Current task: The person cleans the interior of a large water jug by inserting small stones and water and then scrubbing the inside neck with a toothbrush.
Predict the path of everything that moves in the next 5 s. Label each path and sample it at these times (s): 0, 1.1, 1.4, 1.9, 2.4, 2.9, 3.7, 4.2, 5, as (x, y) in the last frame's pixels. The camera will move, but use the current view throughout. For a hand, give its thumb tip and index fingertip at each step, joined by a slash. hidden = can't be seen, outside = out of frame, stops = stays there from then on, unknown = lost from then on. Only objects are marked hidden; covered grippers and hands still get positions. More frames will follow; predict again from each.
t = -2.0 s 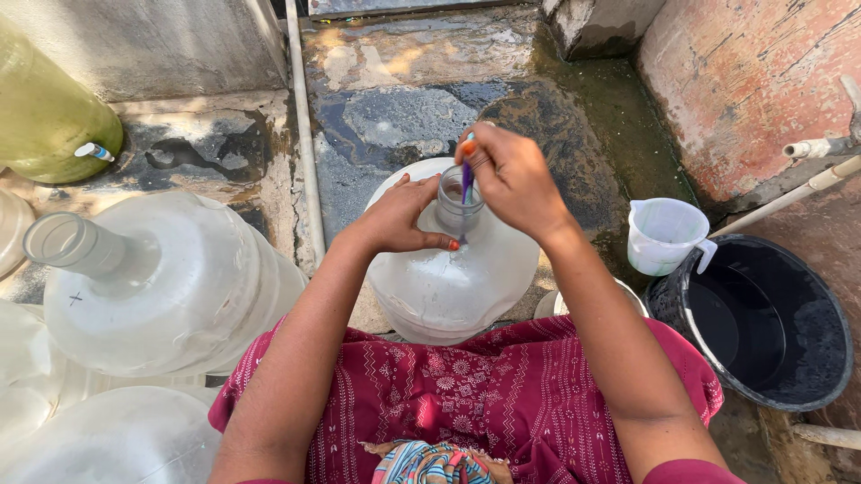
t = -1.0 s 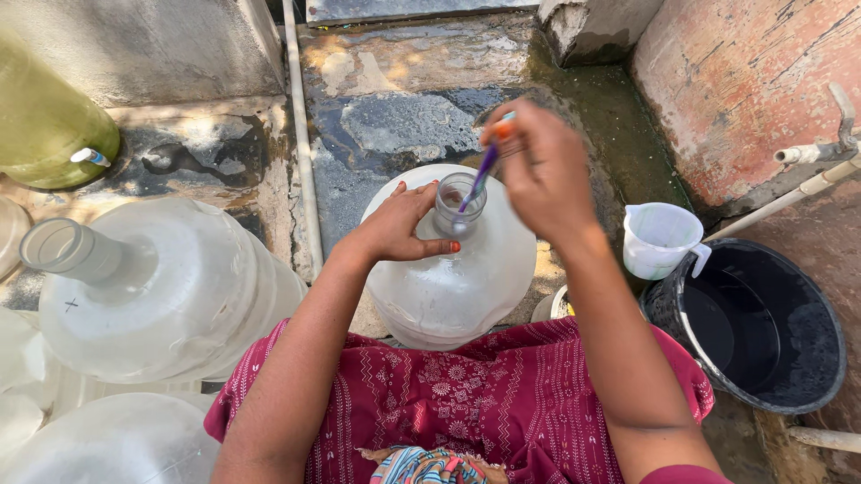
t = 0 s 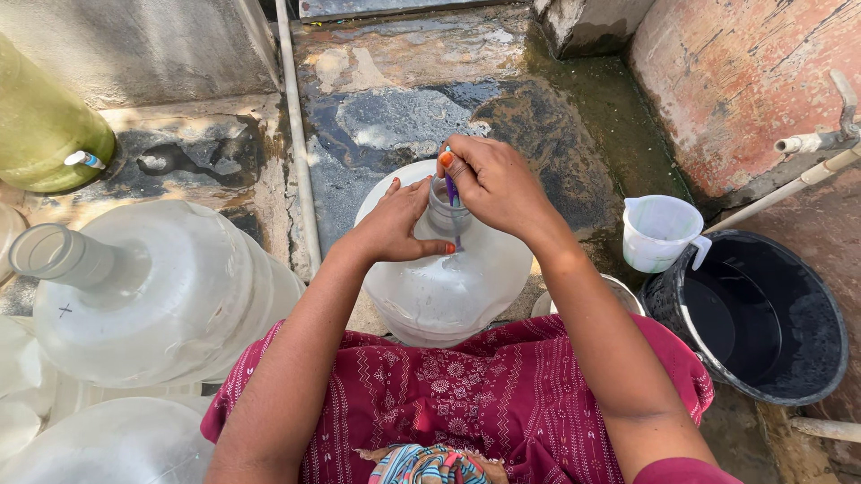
purple and teal toothbrush: (451, 192) (482, 157) (467, 168) (455, 188) (462, 190) (454, 187) (442, 185) (442, 191) (465, 168)
left hand: (451, 258)/(442, 178) (462, 260)/(430, 177) (467, 244)/(444, 187) (465, 232)/(446, 189) (461, 220)/(440, 188) (469, 223)/(447, 192) (465, 239)/(458, 185) (463, 235)/(457, 181) (462, 245)/(456, 192)
right hand: (452, 160)/(454, 167) (506, 113)/(493, 126) (480, 127)/(471, 139) (459, 139)/(458, 147) (458, 140)/(460, 156) (450, 149)/(457, 145) (438, 142)/(438, 158) (438, 154)/(442, 160) (476, 127)/(475, 141)

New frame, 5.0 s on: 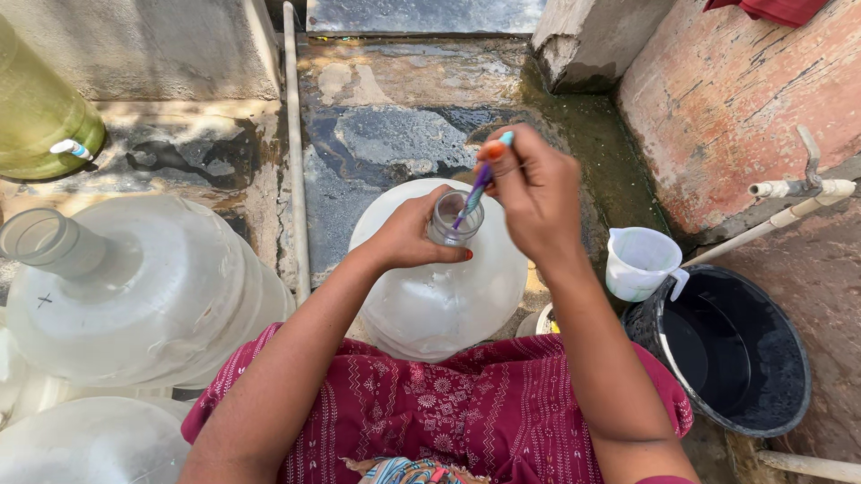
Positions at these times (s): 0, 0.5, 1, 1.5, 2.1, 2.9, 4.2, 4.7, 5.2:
purple and teal toothbrush: (479, 186) (453, 204) (463, 211) (471, 202) (470, 198) (503, 170) (528, 179) (509, 190) (476, 207)
left hand: (465, 260)/(462, 208) (459, 265)/(461, 206) (456, 253)/(460, 199) (432, 241)/(460, 199) (450, 249)/(460, 194) (461, 253)/(466, 196) (460, 265)/(467, 204) (454, 258)/(468, 198) (453, 257)/(466, 200)
right hand: (494, 147)/(489, 160) (456, 161)/(456, 175) (465, 171)/(468, 178) (474, 163)/(473, 171) (469, 160)/(471, 171) (528, 123)/(513, 141) (552, 134)/(536, 148) (526, 158)/(518, 169) (476, 178)/(475, 177)

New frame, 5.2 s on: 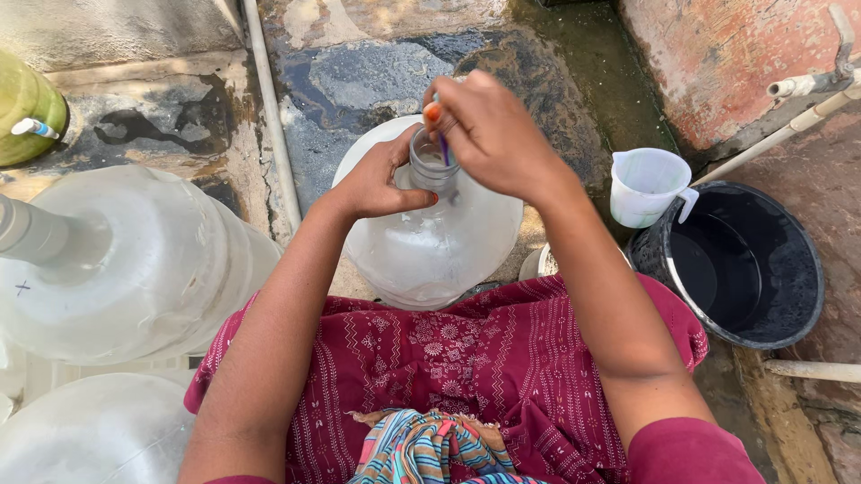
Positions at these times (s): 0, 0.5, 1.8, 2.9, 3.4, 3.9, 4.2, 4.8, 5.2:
large translucent water jug: (430, 215) (429, 219) (426, 216) (430, 211) (430, 211) (449, 206) (451, 212) (449, 227) (444, 219)
purple and teal toothbrush: (443, 142) (422, 148) (439, 177) (490, 158) (462, 166) (517, 174) (507, 175) (516, 189) (514, 178)
left hand: (430, 203)/(440, 138) (431, 206)/(441, 142) (452, 212)/(446, 151) (471, 226)/(468, 158) (468, 227)/(470, 157) (503, 214)/(487, 143) (482, 220)/(484, 158) (483, 241)/(497, 190) (481, 238)/(500, 188)
right hand: (438, 109)/(439, 108) (417, 122)/(428, 129) (423, 149)/(423, 141) (498, 116)/(489, 144) (465, 131)/(470, 133) (553, 158)/(531, 159) (534, 171)/(523, 162) (535, 163)/(520, 177) (501, 218)/(496, 207)

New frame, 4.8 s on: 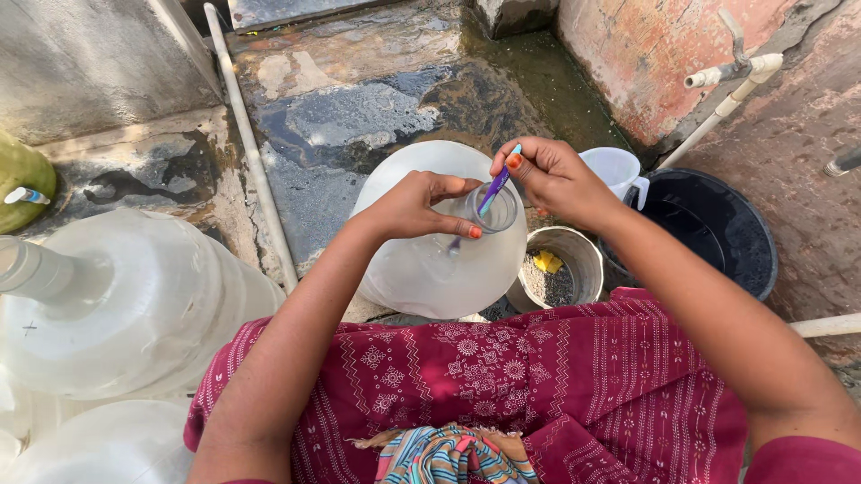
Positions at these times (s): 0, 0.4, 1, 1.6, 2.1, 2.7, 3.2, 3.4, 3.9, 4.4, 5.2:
large translucent water jug: (440, 230) (435, 222) (434, 206) (427, 212) (429, 215) (421, 204) (434, 221) (439, 212) (437, 194) (447, 209) (428, 185)
purple and teal toothbrush: (496, 186) (493, 176) (489, 162) (483, 173) (458, 200) (462, 161) (448, 211) (457, 196) (477, 155) (477, 188) (567, 262)
left hand: (473, 237)/(480, 192) (471, 234)/(481, 188) (489, 209)/(452, 153) (456, 232)/(470, 167) (459, 241)/(473, 187) (455, 210)/(442, 147) (452, 256)/(466, 219) (472, 245)/(470, 186) (475, 204)/(454, 149) (475, 237)/(477, 186) (450, 195)/(449, 146)
right hand: (509, 159)/(498, 175) (486, 209)/(480, 201) (521, 141)/(502, 146) (505, 146)/(485, 159) (462, 194)/(462, 184) (475, 125)/(464, 148) (461, 216)/(462, 202) (464, 190)/(465, 184) (495, 123)/(480, 143) (474, 171)/(471, 171) (560, 244)/(557, 239)

